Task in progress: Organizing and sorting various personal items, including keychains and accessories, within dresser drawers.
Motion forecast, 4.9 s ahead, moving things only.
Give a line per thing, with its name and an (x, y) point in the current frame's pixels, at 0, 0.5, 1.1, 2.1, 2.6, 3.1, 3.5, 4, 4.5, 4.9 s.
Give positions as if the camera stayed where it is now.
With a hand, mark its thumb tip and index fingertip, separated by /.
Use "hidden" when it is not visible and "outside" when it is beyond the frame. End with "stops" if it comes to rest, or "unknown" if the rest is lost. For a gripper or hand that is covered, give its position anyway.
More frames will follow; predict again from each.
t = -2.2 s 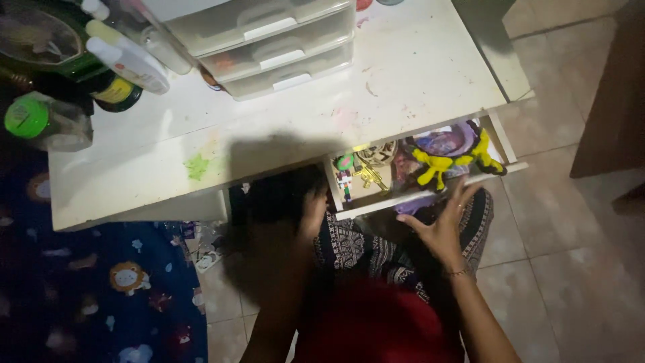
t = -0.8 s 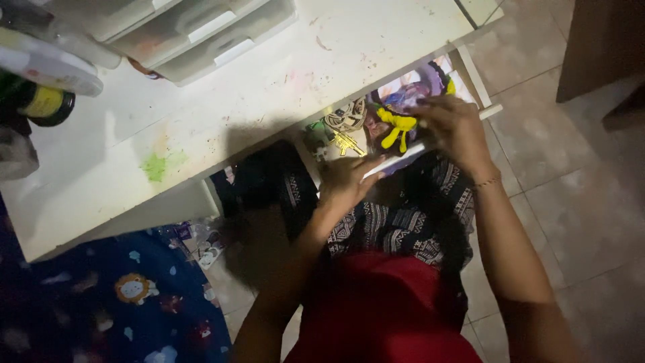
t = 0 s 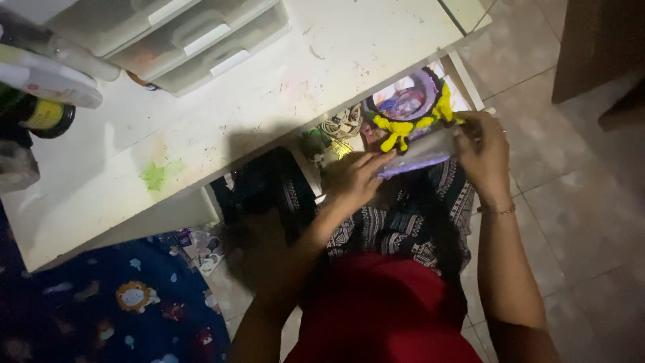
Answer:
white wooden drawer: (393, 136) (393, 136) (393, 136) (397, 137) (382, 105) (380, 100) stops
purple plastic bag: (398, 169) (398, 169) (398, 169) (398, 169) (398, 169) (372, 126) (373, 127) (371, 128) (365, 208) (392, 176)
white cabinet door: hidden hidden hidden hidden (363, 157) (363, 157) (374, 153) (396, 150) stops
yellow and black fuzzy headband: (415, 123) (419, 103) (421, 101) (397, 85) stops
clear pouch with purple zipper: (415, 146) (413, 130) (397, 132) (408, 112) (408, 112) hidden hidden hidden hidden hidden
left hand: (383, 180)/(395, 153) (384, 162)/(380, 164) (373, 129)/(357, 116) (377, 166)/(396, 139) (359, 130)/(349, 82) (353, 123)/(349, 82) (349, 124)/(348, 83) (348, 119)/(345, 83) (348, 125)/(347, 104) (342, 195)/(361, 151)
right hand: (456, 133)/(460, 116) (430, 123)/(421, 93) (438, 76)/(434, 73) (411, 154)/(449, 122) (414, 105)/(451, 75) (380, 136)/(410, 124) (358, 163)/(392, 137) (389, 120)/(397, 107) (394, 161)/(393, 165) (448, 128)/(441, 124)

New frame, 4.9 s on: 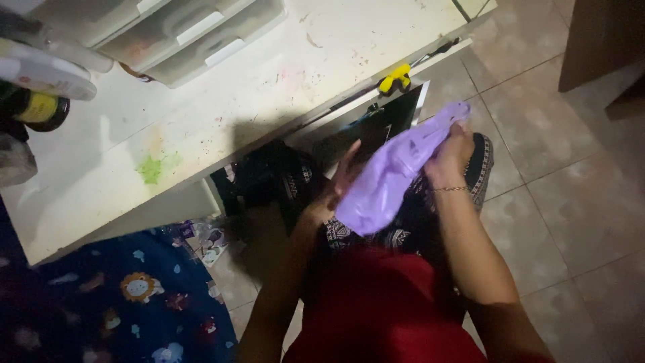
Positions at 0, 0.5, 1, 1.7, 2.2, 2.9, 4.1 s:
purple plastic bag: (395, 169) (425, 173) (350, 175) (320, 167) (283, 195) (301, 190) (342, 182)
white cabinet door: (405, 126) (405, 126) (405, 126) (388, 141) (361, 131) (355, 131) (355, 131)
left hand: (344, 190)/(363, 144) (415, 230)/(423, 224) (335, 149)/(365, 154) (311, 157)/(336, 145) (272, 161)/(299, 149) (286, 164)/(303, 159) (334, 182)/(342, 183)
right hand: (453, 120)/(445, 115) (490, 116)/(487, 113) (370, 196)/(365, 191) (369, 166)/(378, 163) (346, 130)/(344, 127) (352, 138)/(346, 135) (357, 183)/(354, 178)

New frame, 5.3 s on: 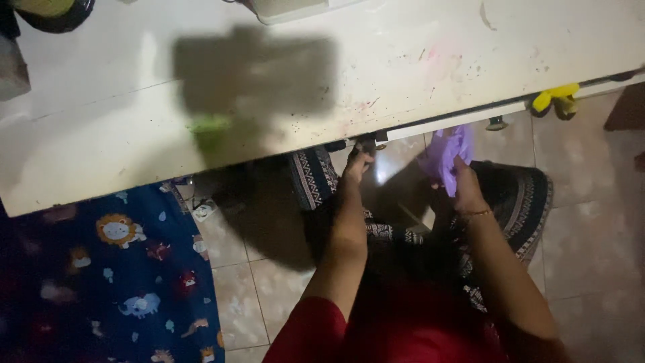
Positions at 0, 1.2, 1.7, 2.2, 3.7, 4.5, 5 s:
white wooden drawer: (514, 108) (514, 108) (514, 108) (494, 114) (499, 110) (519, 111) (476, 128)
purple plastic bag: (448, 153) (428, 127) (493, 115) (475, 114) (475, 126) (493, 99) (469, 106)
white cabinet door: (428, 141) (415, 120) (424, 117) hidden hidden (472, 126) (472, 126)
yellow and black fuzzy headband: (559, 98) (559, 98) (559, 98) (559, 98) (539, 79) hidden hidden
left hand: (373, 155)/(363, 137) (369, 136)/(369, 130) (361, 131)/(366, 112) (371, 123)/(380, 109) (486, 94)/(484, 89) (510, 66)/(536, 24) (492, 102)/(535, 53)
right hand: (456, 153)/(439, 154) (432, 131)/(417, 126) (489, 126)/(482, 108) (470, 115)/(467, 107) (460, 122)/(460, 109) (473, 91)/(467, 79) (449, 107)/(452, 92)

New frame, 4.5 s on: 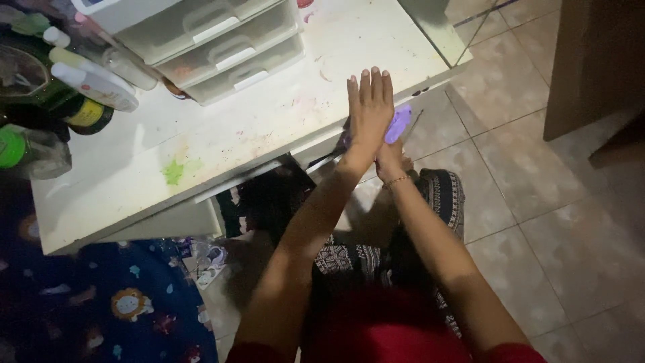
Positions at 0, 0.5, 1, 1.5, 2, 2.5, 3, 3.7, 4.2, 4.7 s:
white wooden drawer: (381, 119) (352, 143) stops
purple plastic bag: (395, 125) (387, 136) (348, 159) (347, 170) (358, 191) (365, 196) (380, 202) (355, 201) (373, 206) (376, 211)
white cabinet door: (388, 143) (388, 143) (388, 143) (366, 150) (361, 167) stops
left hand: (383, 99)/(382, 71) (376, 121)/(381, 85) (299, 192)/(293, 184) (320, 191)/(315, 184) (343, 203)/(341, 191) (334, 203)/(333, 189) (346, 203)/(340, 189) (311, 186)/(310, 185) (316, 185)/(314, 187) (297, 197)/(311, 200)
right hand: (375, 121)/(376, 117) (371, 139)/(373, 129) (347, 155)/(343, 152) (348, 167)/(340, 164) (356, 195)/(356, 185) (389, 186)/(387, 175) (414, 175)/(415, 170) (390, 199)/(386, 192) (428, 191)/(415, 190) (406, 186)/(404, 182)

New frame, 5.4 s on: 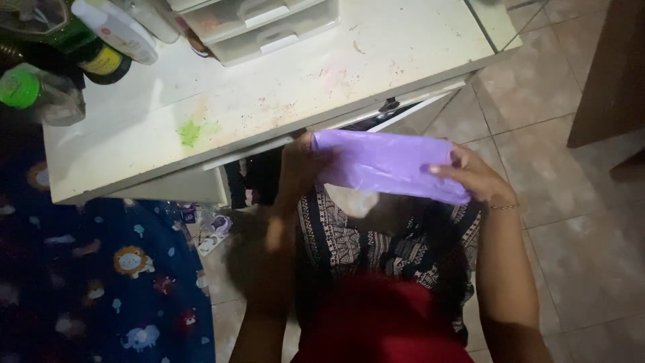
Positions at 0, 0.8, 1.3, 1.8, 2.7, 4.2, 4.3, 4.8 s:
purple plastic bag: (388, 165) (383, 100) (379, 70) (373, 57) (349, 63) (357, 178) (358, 184) (354, 131)
white cabinet door: (413, 118) (413, 118) (413, 118) (413, 118) (413, 118) (413, 118) (413, 118) (393, 125)
left hand: (339, 148)/(330, 136) (327, 122)/(320, 119) (322, 110)/(299, 94) (341, 96)/(325, 76) (341, 93)/(331, 79) (356, 174)/(353, 169) (355, 178)/(352, 172) (344, 156)/(350, 157)
right hand: (429, 172)/(427, 154) (455, 94)/(436, 95) (326, 124)/(318, 85) (350, 103)/(343, 78) (346, 75)/(363, 84) (361, 178)/(359, 168) (360, 183)/(358, 177) (357, 127)/(361, 132)

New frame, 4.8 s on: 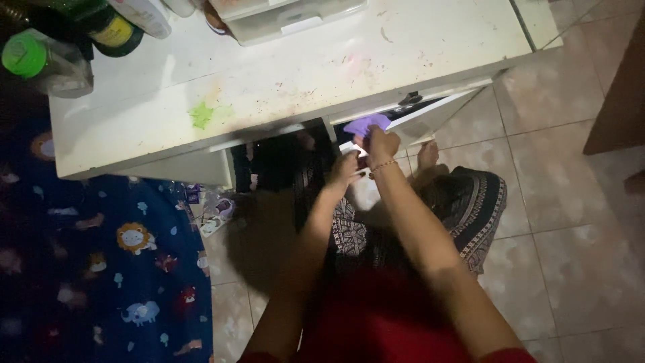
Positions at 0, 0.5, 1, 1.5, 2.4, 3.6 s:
purple plastic bag: (367, 126) (364, 130) (363, 132) (363, 132) (370, 143) (364, 141)
left hand: (354, 151)/(360, 152) (350, 133)/(354, 129) (358, 136)/(359, 135) (352, 140)/(353, 139) (335, 149)/(336, 143) (356, 149)/(354, 139)
right hand: (371, 122)/(374, 128) (372, 121)/(366, 119) (367, 128)/(374, 136) (367, 127)/(372, 126) (373, 142)/(385, 144) (365, 145)/(372, 141)

